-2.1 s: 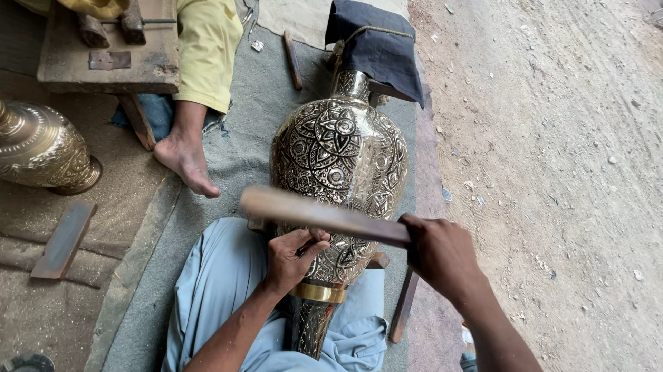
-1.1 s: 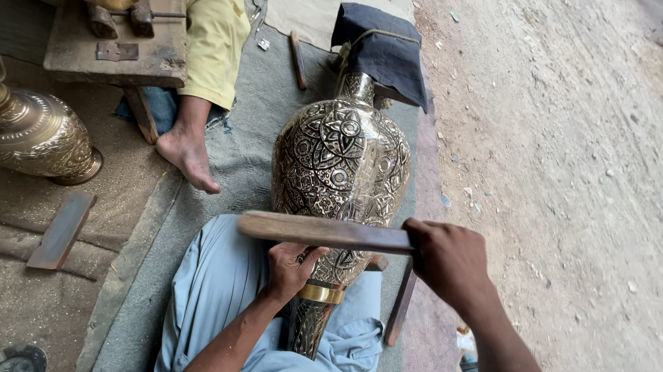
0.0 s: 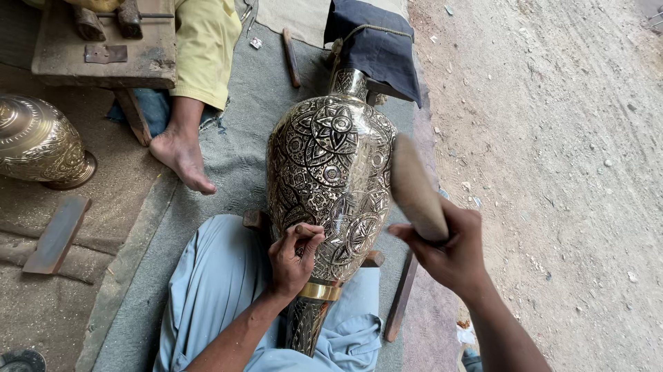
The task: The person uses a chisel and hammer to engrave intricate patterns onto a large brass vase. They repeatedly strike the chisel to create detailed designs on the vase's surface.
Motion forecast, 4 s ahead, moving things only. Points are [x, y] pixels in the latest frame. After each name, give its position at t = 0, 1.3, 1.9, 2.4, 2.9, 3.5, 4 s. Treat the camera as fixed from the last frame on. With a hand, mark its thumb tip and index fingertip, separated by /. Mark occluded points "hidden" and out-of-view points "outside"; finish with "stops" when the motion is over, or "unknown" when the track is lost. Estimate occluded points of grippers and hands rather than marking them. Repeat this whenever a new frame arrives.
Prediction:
flat wooden hammering stick: [428, 207] [347, 237] [358, 237] [346, 240] [360, 234] [362, 239] [396, 250]
small metal chisel: [308, 232] hidden hidden hidden [306, 252] [308, 255] [310, 256]
left hand: [321, 236]/[317, 231] [315, 245]/[310, 237] [317, 245]/[313, 240] [316, 245]/[312, 236] [322, 246]/[320, 239] [325, 247]/[321, 240] [326, 250]/[323, 242]
right hand: [397, 227]/[407, 211] [399, 241]/[385, 220] [389, 235]/[383, 229] [398, 237]/[387, 228] [398, 245]/[389, 236] [407, 247]/[400, 234] [424, 255]/[420, 242]

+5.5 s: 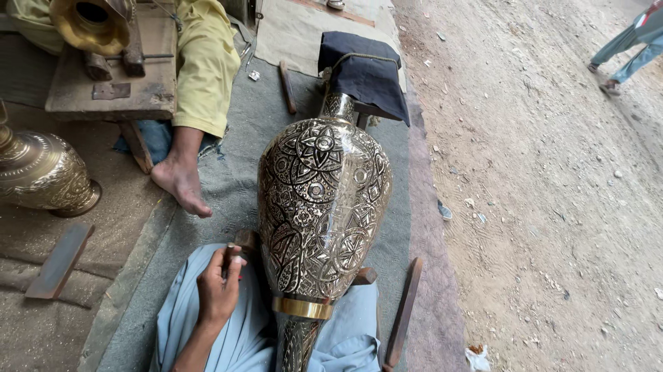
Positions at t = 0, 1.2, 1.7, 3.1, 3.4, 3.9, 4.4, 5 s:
large engraved brass vase: [322, 204] [317, 215] [317, 216] [309, 206] stops
flat wooden hammering stick: hidden hidden hidden hidden [387, 334] [436, 210] [318, 216] [310, 224]
small metal chisel: [230, 259] [254, 320] [256, 324] [210, 277] [268, 252] [294, 246] [293, 246] [285, 250]
left hand: [238, 256]/[239, 248] [259, 279]/[273, 287] [272, 288]/[277, 290] [211, 276]/[213, 271] [273, 252]/[271, 247] [302, 251]/[298, 240] [303, 251]/[300, 246] [296, 251]/[291, 249]
right hand: [373, 349]/[382, 345] [294, 348]/[294, 324] [304, 347]/[302, 325] unknown

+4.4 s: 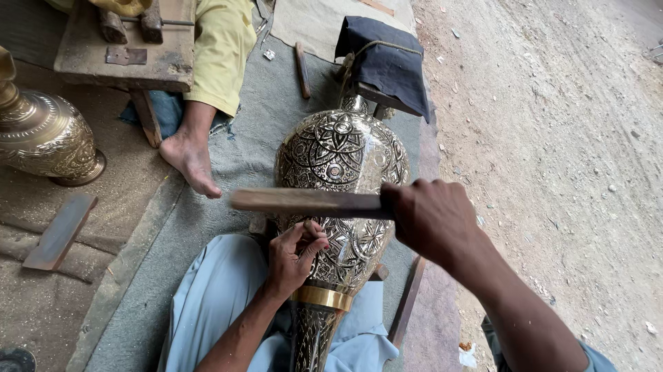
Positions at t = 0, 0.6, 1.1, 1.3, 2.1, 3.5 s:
flat wooden hammering stick: [347, 205] [338, 212] [365, 220] [366, 219] [374, 229] [359, 254]
small metal chisel: [315, 232] [307, 235] [313, 238] [314, 240] [311, 247] hidden
left hand: [325, 239]/[321, 233] [319, 238]/[313, 235] [323, 240]/[317, 236] [322, 240]/[318, 238] [319, 243]/[316, 234] [322, 255]/[316, 249]
right hand: [399, 201]/[401, 214] [395, 211]/[401, 223] [397, 212]/[400, 224] [396, 209]/[400, 220] [403, 225]/[414, 232] [405, 250]/[411, 242]

